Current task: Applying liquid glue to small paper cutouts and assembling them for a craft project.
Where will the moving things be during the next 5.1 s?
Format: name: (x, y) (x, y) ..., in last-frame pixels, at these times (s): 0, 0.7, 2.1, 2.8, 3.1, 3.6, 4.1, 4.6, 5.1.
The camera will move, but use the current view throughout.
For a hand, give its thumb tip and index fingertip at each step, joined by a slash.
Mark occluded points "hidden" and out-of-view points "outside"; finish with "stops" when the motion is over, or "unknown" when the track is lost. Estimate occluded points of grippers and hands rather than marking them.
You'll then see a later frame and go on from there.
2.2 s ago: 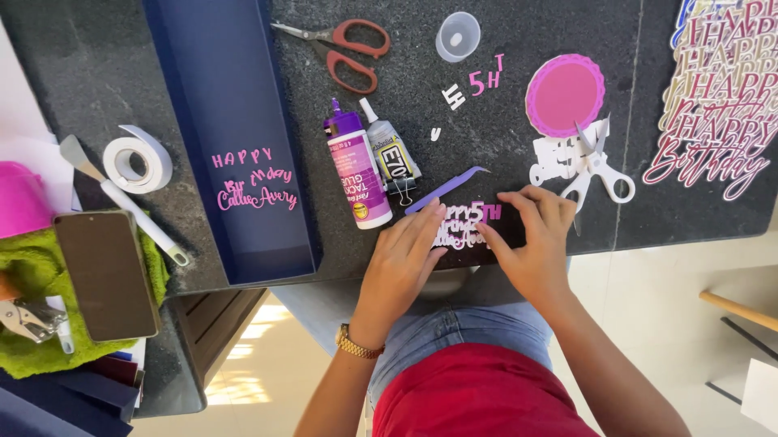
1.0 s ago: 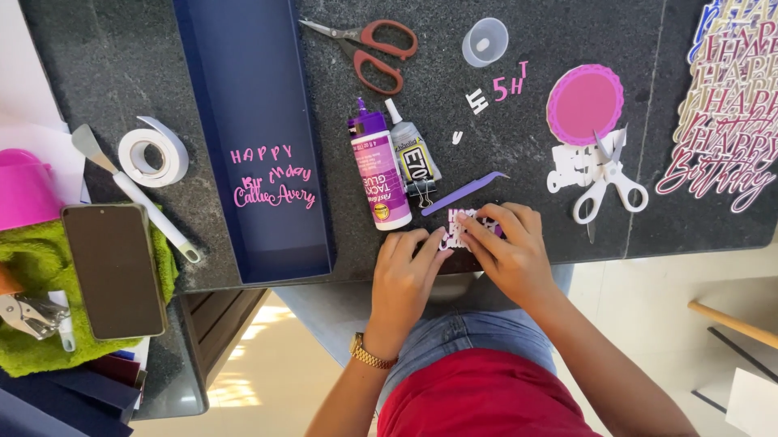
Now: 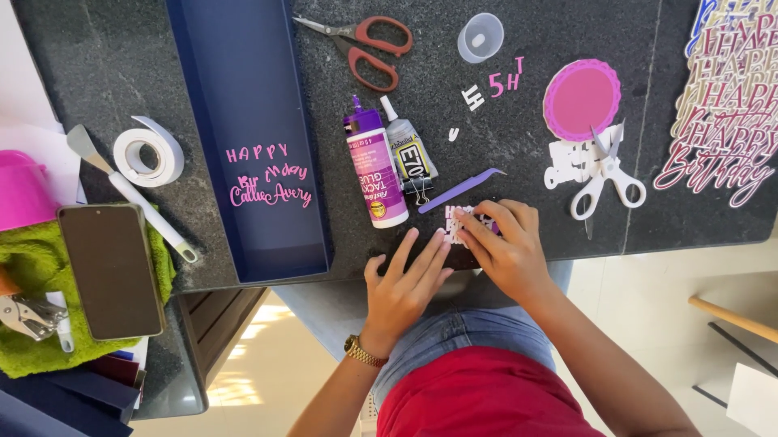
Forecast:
white and pink Happy 5th Birthday paper topper: (464, 226) (479, 229) (512, 304) (550, 395) (545, 394) (565, 417) (567, 417) (552, 386) (560, 393)
left hand: (450, 263)/(451, 244) (456, 248)/(449, 221) (525, 313)/(497, 243) (559, 408)/(537, 334) (556, 417)/(531, 344) (543, 429)/(519, 356) outside/(499, 349) (536, 424)/(498, 340) outside/(490, 342)
right hand: (460, 227)/(460, 215) (507, 251)/(525, 219) (531, 288)/(535, 278) (561, 368)/(563, 372) (556, 381)/(559, 381) (572, 400)/(574, 397) (575, 395)/(580, 388) (569, 394)/(572, 360) (555, 404)/(557, 387)

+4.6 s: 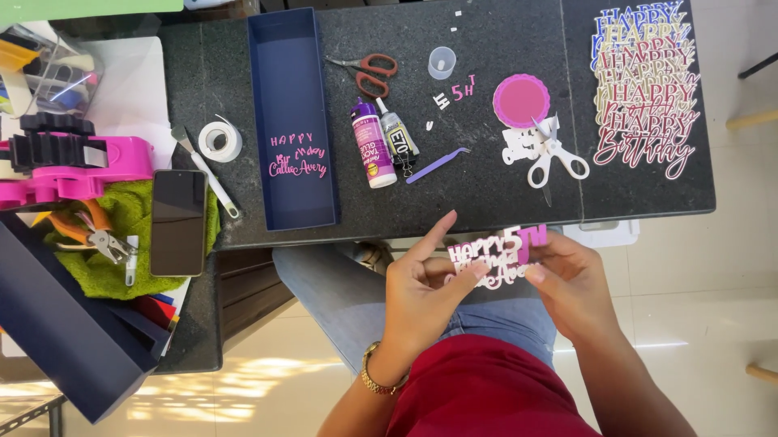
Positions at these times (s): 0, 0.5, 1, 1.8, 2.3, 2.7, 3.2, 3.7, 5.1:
white and pink Happy 5th Birthday paper topper: (496, 257) (497, 250) (494, 250) (509, 245) (488, 245) (488, 245) (496, 242) (492, 253) (509, 260)
left hand: (479, 273)/(450, 221) (492, 288)/(440, 212) (490, 274)/(441, 202) (468, 270)/(428, 205) (487, 268)/(431, 196) (488, 269)/(434, 196) (469, 266)/(455, 221) (461, 268)/(462, 242) (473, 266)/(475, 263)
right hand: (514, 270)/(514, 245) (501, 275)/(500, 257) (519, 268)/(515, 252) (531, 259)/(532, 259) (548, 268)/(513, 255) (549, 257)/(522, 246) (536, 261)/(532, 266) (533, 270)/(529, 271) (505, 268)/(503, 259)

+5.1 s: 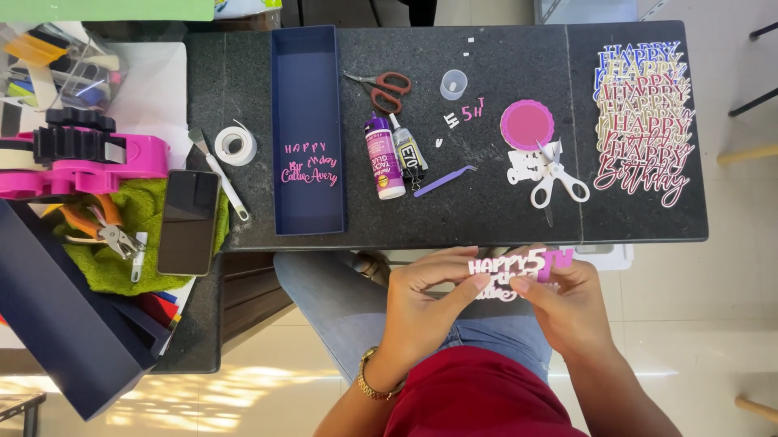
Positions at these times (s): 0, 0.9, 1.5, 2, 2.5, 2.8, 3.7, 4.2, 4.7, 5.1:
white and pink Happy 5th Birthday paper topper: (518, 273) (511, 276) (490, 270) (492, 257) (484, 238) (487, 239) (460, 211) (453, 206) stops
left hand: (484, 277)/(486, 274) (496, 291)/(495, 269) (488, 284)/(475, 264) (473, 272)/(459, 278) (467, 258)/(455, 264) (478, 273)/(465, 265) (445, 228)/(427, 199) (478, 249)/(457, 203) (470, 242)/(450, 206) (433, 197)/(427, 174)
right hand: (512, 281)/(511, 273) (514, 270)/(519, 274) (493, 276)/(498, 267) (499, 275)/(504, 249) (504, 260)/(508, 255) (509, 259)/(512, 263) (467, 221)/(470, 219) (488, 174)/(490, 164) (437, 136)/(441, 131) (435, 146)/(437, 142)

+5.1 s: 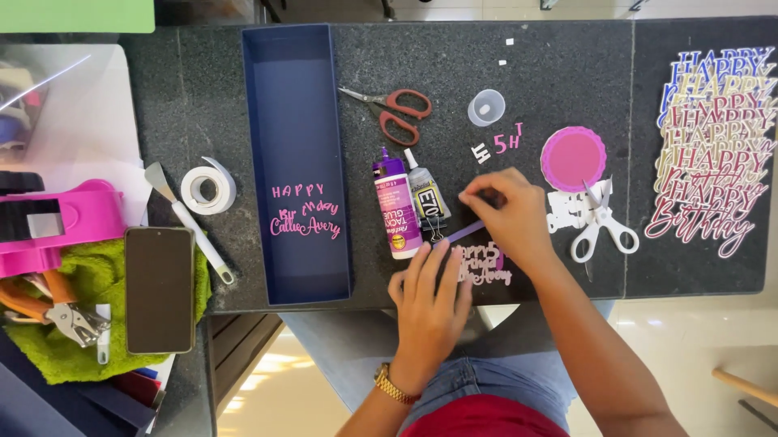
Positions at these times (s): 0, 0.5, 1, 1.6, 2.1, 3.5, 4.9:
small white paper letter cutout: (463, 197) (435, 250) (398, 321) outside outside outside outside
purple and pink tacky glue bottle: (396, 209) (396, 209) (397, 208) (717, 401) outside outside outside
left hand: (465, 277)/(460, 253) (453, 267)/(456, 257) (400, 336)/(398, 312) outside outside outside outside
right hand: (465, 199)/(468, 196) (463, 263)/(458, 264) (396, 224)/(375, 230) (715, 416)/(737, 337) outside outside outside

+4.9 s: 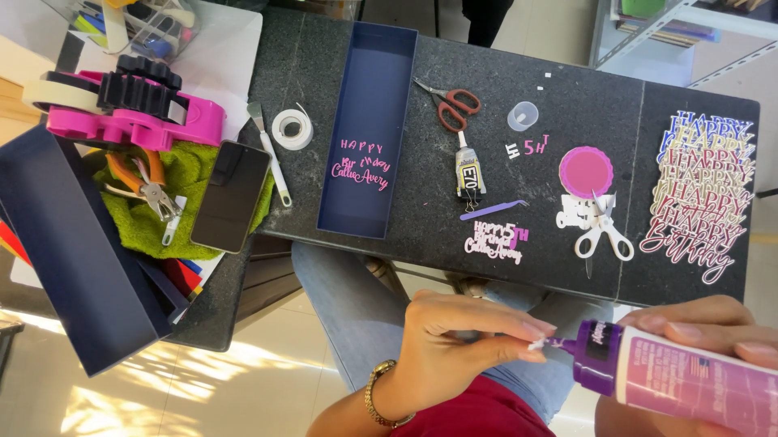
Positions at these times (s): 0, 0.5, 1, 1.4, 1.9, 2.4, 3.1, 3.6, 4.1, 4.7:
small white paper letter cutout: (536, 344) (450, 310) (436, 314) (479, 345) (546, 392) (551, 405) (541, 393) (540, 390) (622, 304) (520, 258)
purple and pink tacky glue bottle: (681, 376) (512, 197) (427, 198) stops
purple craft tweezers: (491, 209) (491, 209) (491, 209) (504, 216) (643, 436) outside outside (582, 433) (736, 332) (573, 254)
left hand: (538, 347)/(535, 337) (458, 321)/(452, 303) (442, 322)/(437, 308) (485, 356)/(474, 338) (549, 403)/(538, 388) (554, 416)/(541, 399) (549, 409)/(539, 394) (548, 407)/(537, 386) (494, 324)/(483, 297) (483, 267)/(510, 257)
right hand: (726, 430)/(741, 346) (493, 206)/(511, 179) (505, 198)/(498, 184) (527, 210)/(524, 206) outside outside outside outside (678, 329)/(714, 328) (547, 268)/(560, 271)

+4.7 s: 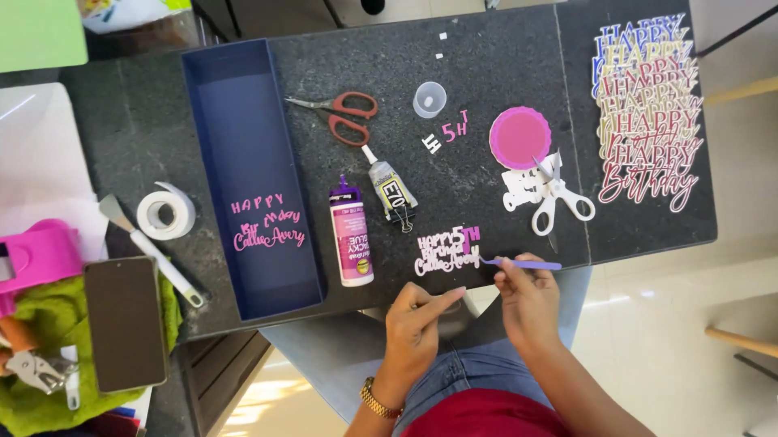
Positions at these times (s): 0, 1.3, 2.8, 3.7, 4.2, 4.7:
purple craft tweezers: (524, 263) (523, 262) (480, 275) (495, 275) (487, 273) (486, 269)
left hand: (434, 301)/(457, 288) (461, 243)/(469, 232) (455, 247)/(463, 234) (463, 250)/(469, 237) stops
right hand: (505, 262)/(520, 261) (501, 258)/(513, 256) (477, 252)/(469, 240) (483, 244)/(477, 240) (482, 245)/(471, 238) (482, 240)/(469, 236)

